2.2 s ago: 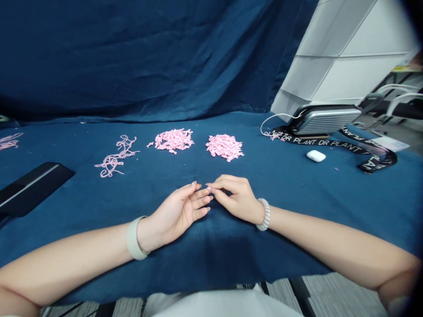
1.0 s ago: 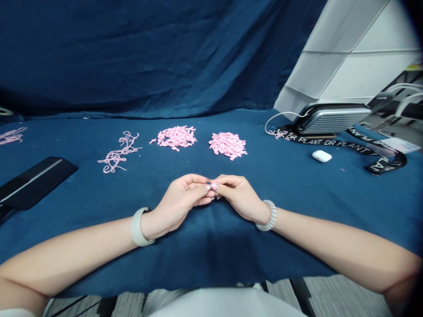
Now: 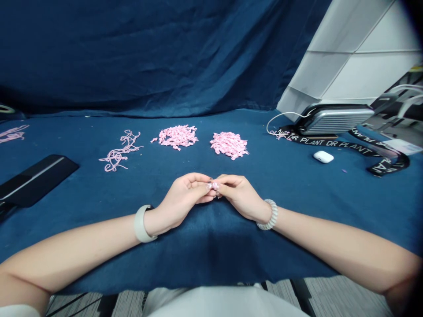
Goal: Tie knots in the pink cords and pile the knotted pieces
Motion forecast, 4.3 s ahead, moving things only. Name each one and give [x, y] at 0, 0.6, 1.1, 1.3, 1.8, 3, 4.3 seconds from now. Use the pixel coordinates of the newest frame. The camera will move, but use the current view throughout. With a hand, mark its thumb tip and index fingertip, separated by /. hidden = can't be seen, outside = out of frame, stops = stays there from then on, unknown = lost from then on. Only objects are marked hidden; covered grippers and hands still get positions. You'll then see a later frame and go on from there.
left hand: [214, 185]/[213, 183] [213, 185]/[212, 181] [216, 187]/[212, 184] [216, 186]/[212, 183] [214, 187]/[209, 186] stops
right hand: [213, 187]/[211, 186] [213, 187]/[211, 185] [215, 185]/[213, 185] [215, 186]/[213, 185] [215, 187]/[213, 185] [215, 185]/[211, 184] [216, 178]/[216, 185]

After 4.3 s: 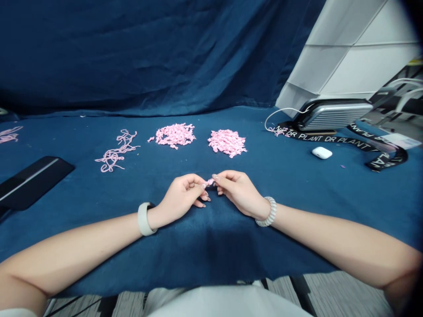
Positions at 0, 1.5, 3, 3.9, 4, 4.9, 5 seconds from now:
pink cord: hidden hidden hidden hidden [73, 115] [210, 199] [210, 197]
left hand: [209, 185]/[208, 188] [208, 185]/[206, 188] [123, 146]/[117, 143] unknown
right hand: [214, 177]/[214, 184] [215, 175]/[215, 184] [211, 183]/[208, 183] [210, 184]/[207, 184] [210, 185]/[206, 181] [206, 217]/[197, 225] [211, 214]/[199, 220]

